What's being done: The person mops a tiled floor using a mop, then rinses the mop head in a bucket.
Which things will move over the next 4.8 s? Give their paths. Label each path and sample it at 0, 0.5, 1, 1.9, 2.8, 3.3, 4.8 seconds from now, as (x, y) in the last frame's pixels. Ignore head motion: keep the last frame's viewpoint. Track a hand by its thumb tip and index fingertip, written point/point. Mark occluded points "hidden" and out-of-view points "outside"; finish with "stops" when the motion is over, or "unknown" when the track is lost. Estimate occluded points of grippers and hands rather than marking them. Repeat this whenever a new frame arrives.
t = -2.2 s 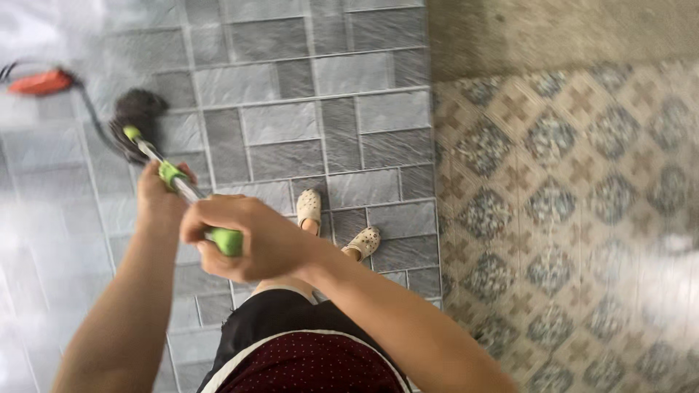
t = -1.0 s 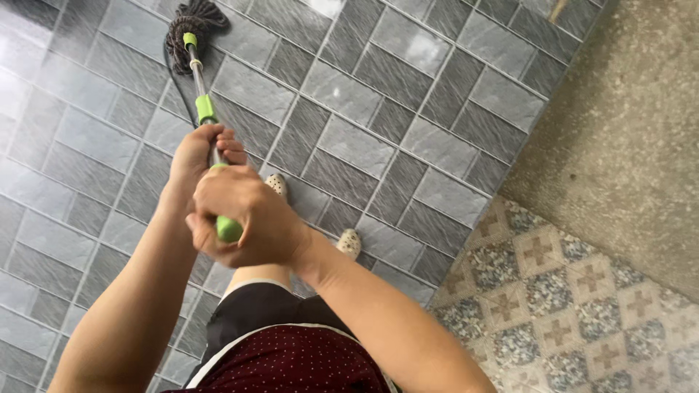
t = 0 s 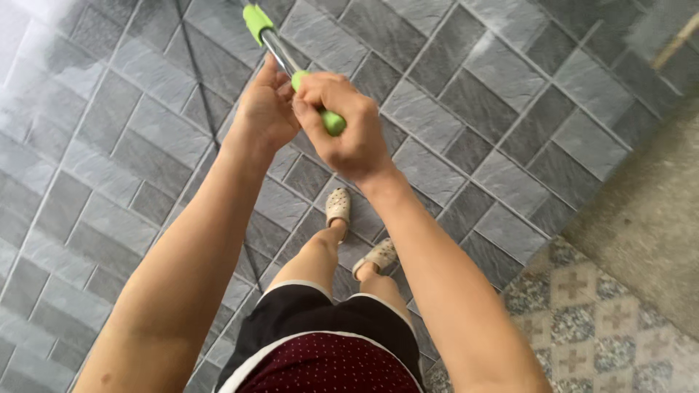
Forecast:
string mop with green and silver handle: (257, 22) (359, 109) (296, 60) (423, 324) (180, 156) (231, 211) (60, 249)
left hand: (266, 50)/(295, 68) (344, 115)/(340, 128) (267, 78)/(283, 92) (382, 206)/(381, 211) (216, 142)/(222, 145) (224, 142)/(239, 157) (107, 199)/(124, 205)
right hand: (301, 104)/(304, 106) (352, 384)/(373, 361) (295, 158)/(303, 165) outside (181, 287)/(191, 291) outside outside

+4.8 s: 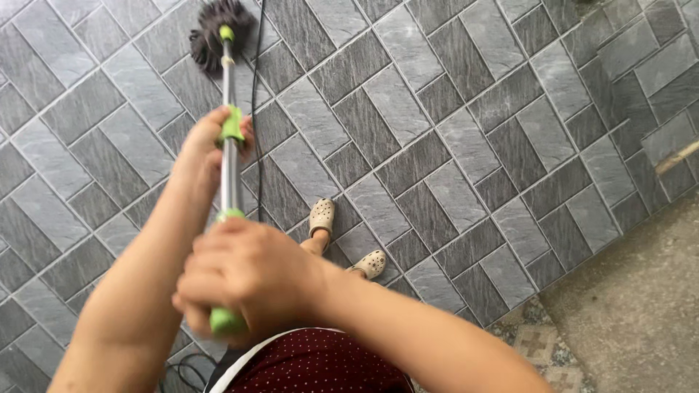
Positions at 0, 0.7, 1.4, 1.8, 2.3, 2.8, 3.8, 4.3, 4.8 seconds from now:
string mop with green and silver handle: (230, 124) (221, 126) (210, 186) (221, 351) (191, 294) outside (28, 228) outside outside
left hand: (227, 106)/(242, 117) (233, 128)/(235, 136) (187, 150)/(207, 151) (206, 182)/(224, 184) (228, 205)/(226, 211) (69, 130)/(90, 138) (144, 158)/(138, 164) (27, 147)/(43, 150) (64, 155)/(108, 163)
right hand: (187, 302)/(202, 301) (135, 354)/(156, 346) (170, 284)/(186, 272) outside outside outside outside outside outside

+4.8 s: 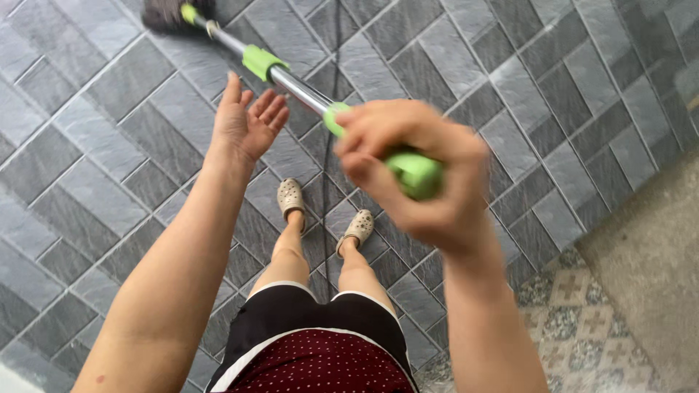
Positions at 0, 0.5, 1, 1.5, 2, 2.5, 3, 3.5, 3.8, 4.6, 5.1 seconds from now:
string mop with green and silver handle: (262, 63) (300, 124) (118, 84) (142, 118) (39, 91) (63, 113) (128, 236) outside outside outside outside
left hand: (230, 76)/(249, 94) (279, 98)/(277, 99) (123, 77)/(130, 86) (200, 116)/(203, 117) (71, 99)/(98, 100) (95, 121)/(132, 120) (168, 169)/(178, 175) (109, 182)/(136, 185) (98, 172)/(131, 174) (55, 184)/(66, 186) outside
right hand: (350, 160)/(359, 163) (385, 308)/(429, 314) (122, 174)/(126, 168) (172, 225)/(125, 218) (50, 206)/(10, 206) (57, 244)/(27, 241) outside (33, 225)/(35, 219) (7, 331)/(11, 335) outside outside

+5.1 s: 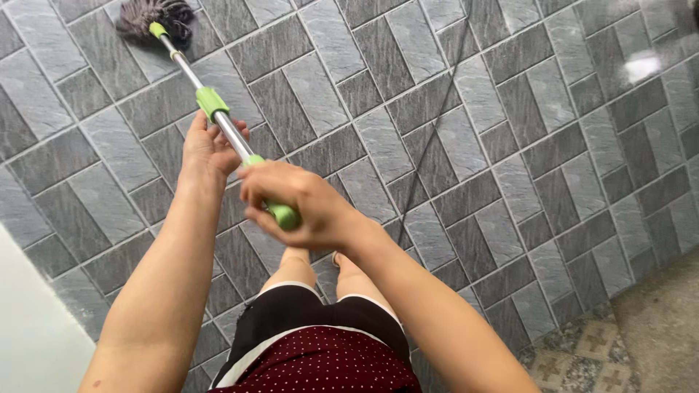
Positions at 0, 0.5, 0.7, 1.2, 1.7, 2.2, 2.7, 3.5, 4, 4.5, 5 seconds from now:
string mop with green and silver handle: (212, 104) (275, 163) (225, 147) (116, 115) (72, 134) (50, 148) (183, 275) outside outside outside outside
left hand: (201, 110)/(226, 116) (278, 133)/(276, 136) (234, 125)/(232, 130) (137, 108)/(144, 116) (116, 118)/(127, 128) (118, 167)/(143, 166) (182, 193)/(206, 204) (57, 208)/(71, 205) (69, 180)/(115, 180) (91, 197)/(92, 203) (82, 219)/(92, 216)
right hand: (249, 214)/(256, 201) outside (217, 314)/(212, 323) (94, 246)/(111, 219) outside (127, 248)/(113, 225) outside outside outside outside outside

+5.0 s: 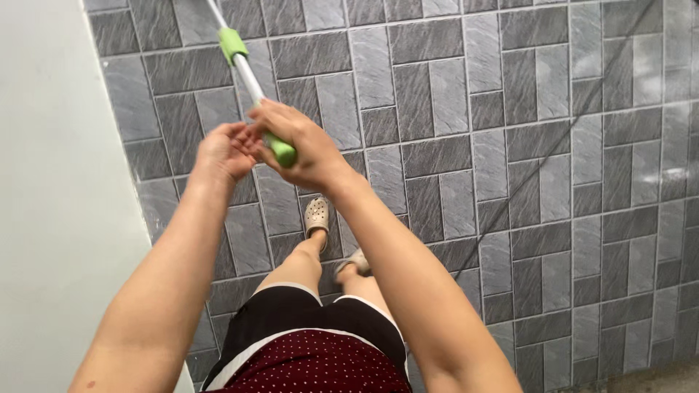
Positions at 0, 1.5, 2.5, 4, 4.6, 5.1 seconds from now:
string mop with green and silver handle: (232, 45) (187, 66) (31, 134) outside (374, 225) (528, 281)
left hand: (239, 124)/(247, 125) (174, 58)/(187, 73) (113, 113)/(113, 127) (80, 83)/(110, 99) (320, 158)/(323, 169) (458, 199)/(454, 201)
right hand: (253, 152)/(255, 132) (218, 274)/(236, 253) unknown

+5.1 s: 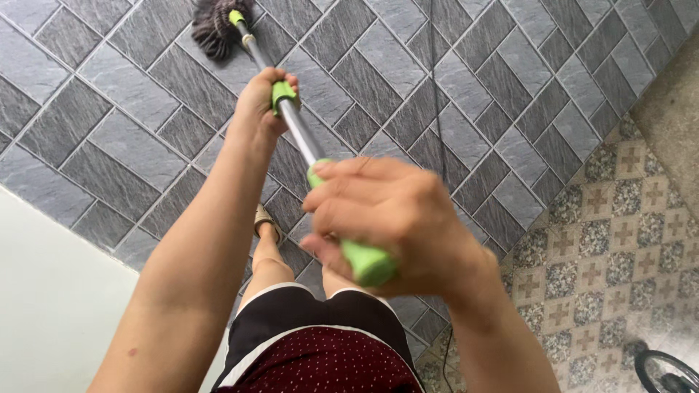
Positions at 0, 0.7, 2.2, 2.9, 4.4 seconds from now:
string mop with green and silver handle: (283, 96) (214, 204) (201, 238) (122, 340) outside
left hand: (282, 67)/(283, 71) (203, 174)/(207, 174) (192, 204)/(197, 199) (121, 288)/(132, 291) (165, 381)/(173, 386)
right hand: (308, 235)/(322, 222) (307, 273)/(315, 274) (262, 296)/(283, 290) outside outside

